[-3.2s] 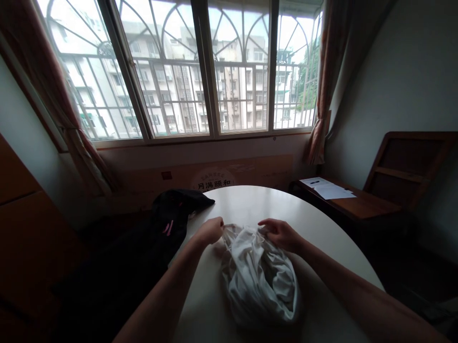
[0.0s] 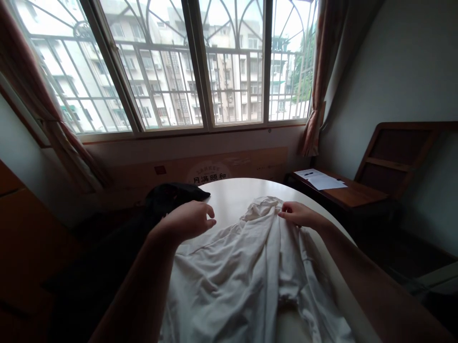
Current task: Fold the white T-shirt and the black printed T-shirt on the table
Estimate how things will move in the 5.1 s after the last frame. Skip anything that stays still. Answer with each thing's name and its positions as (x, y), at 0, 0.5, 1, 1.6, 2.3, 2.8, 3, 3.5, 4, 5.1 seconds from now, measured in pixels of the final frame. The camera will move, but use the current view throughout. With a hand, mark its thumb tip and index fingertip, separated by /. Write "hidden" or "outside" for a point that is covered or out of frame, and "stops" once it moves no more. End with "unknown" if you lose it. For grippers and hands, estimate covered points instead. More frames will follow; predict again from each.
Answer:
white T-shirt: (247, 272) (251, 269) (249, 265) (241, 267) (242, 256) (270, 268) (269, 273) (269, 264) (253, 254) (258, 265)
left hand: (215, 223)/(214, 222) (231, 232)/(226, 231) (213, 218)/(211, 220) (210, 239)/(203, 232) (188, 244)/(194, 237) (240, 304)/(239, 302) (238, 247)/(239, 244) (239, 215)/(235, 214) (183, 189)/(180, 186) (218, 220)/(226, 223)
right hand: (278, 213)/(283, 215) (290, 243)/(284, 233) (291, 224)/(283, 220) (280, 204)/(280, 193) (301, 314)/(272, 298) outside/(325, 318) (294, 262)/(283, 247) (303, 229)/(302, 222) (312, 195)/(306, 193) (278, 217)/(271, 217)

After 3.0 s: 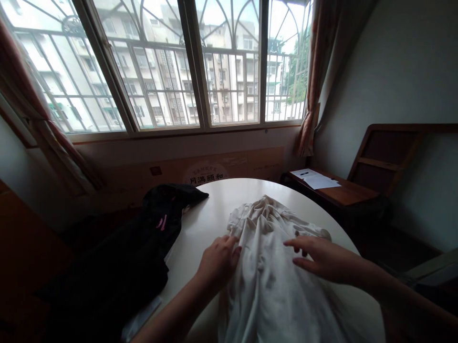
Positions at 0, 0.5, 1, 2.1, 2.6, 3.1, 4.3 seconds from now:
white T-shirt: (270, 272) (269, 263) (253, 254) (258, 265) (259, 268) (254, 256) (254, 259)
left hand: (239, 248)/(240, 244) (238, 215)/(234, 214) (181, 190)/(178, 187) (217, 221)/(226, 224) (230, 221)/(234, 222) (218, 196)/(216, 197) (235, 206)/(236, 205)
right hand: (294, 260)/(283, 246) (302, 228)/(300, 221) (309, 195)/(303, 193) (277, 217)/(270, 217) (276, 217)/(268, 215) (271, 190)/(273, 187) (255, 201)/(254, 193)

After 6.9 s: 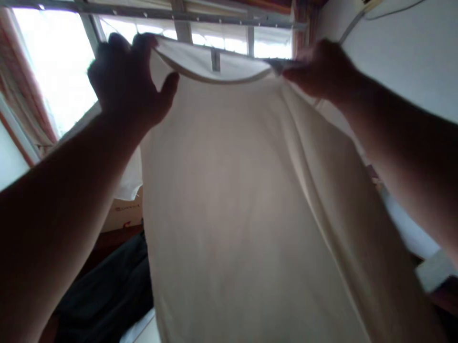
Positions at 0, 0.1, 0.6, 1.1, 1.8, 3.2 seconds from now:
white T-shirt: (247, 219) (233, 242) (247, 262) (248, 262) (246, 270) (244, 276)
left hand: (178, 79)/(144, 42) (199, 125)/(183, 104) (219, 205)/(212, 192) (219, 210)/(218, 200) (199, 282)/(202, 287) (169, 339)/(173, 333)
right hand: (280, 87)/(291, 95) (271, 118)/(282, 122) (259, 190)/(260, 190) (258, 198)/(256, 192) (307, 284)/(299, 278) (327, 337)/(316, 320)

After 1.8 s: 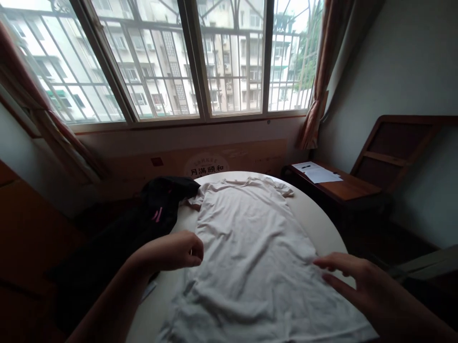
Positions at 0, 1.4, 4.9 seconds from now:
left hand: (196, 263)/(199, 267) (158, 328)/(164, 317) unknown
right hand: (321, 275)/(311, 266) (343, 335)/(329, 312) unknown

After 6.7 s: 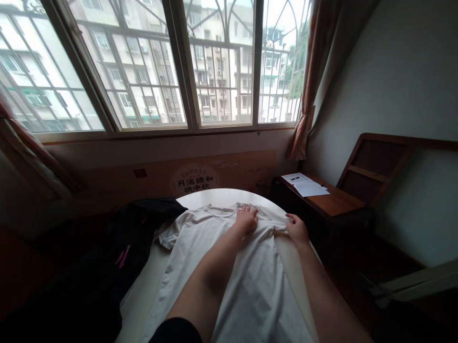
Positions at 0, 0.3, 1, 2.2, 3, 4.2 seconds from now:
white T-shirt: (233, 272) (233, 270) (234, 269) (231, 278) (224, 280) (233, 270)
left hand: (258, 217)/(256, 209) (264, 215)/(261, 209) (260, 217)/(255, 206) (178, 223)/(175, 223) (177, 220)/(182, 220) (208, 217)/(205, 209)
right hand: (287, 223)/(287, 214) (284, 219)/(284, 207) (284, 219)/(291, 215) (258, 232)/(259, 217) (239, 282)/(234, 262) (248, 219)/(255, 208)

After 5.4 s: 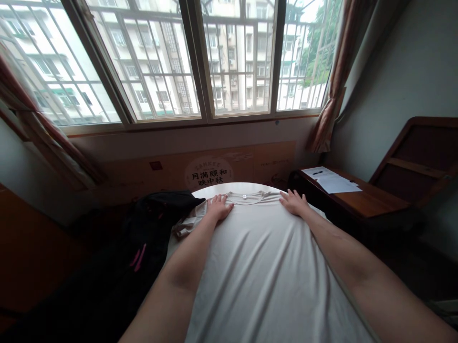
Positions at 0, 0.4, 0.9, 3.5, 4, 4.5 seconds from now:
white T-shirt: (258, 262) (257, 261) (258, 262) (265, 304) (262, 307) (271, 335)
right hand: (280, 198)/(281, 192) (275, 199)/(274, 189) (259, 200)/(261, 192) outside outside outside

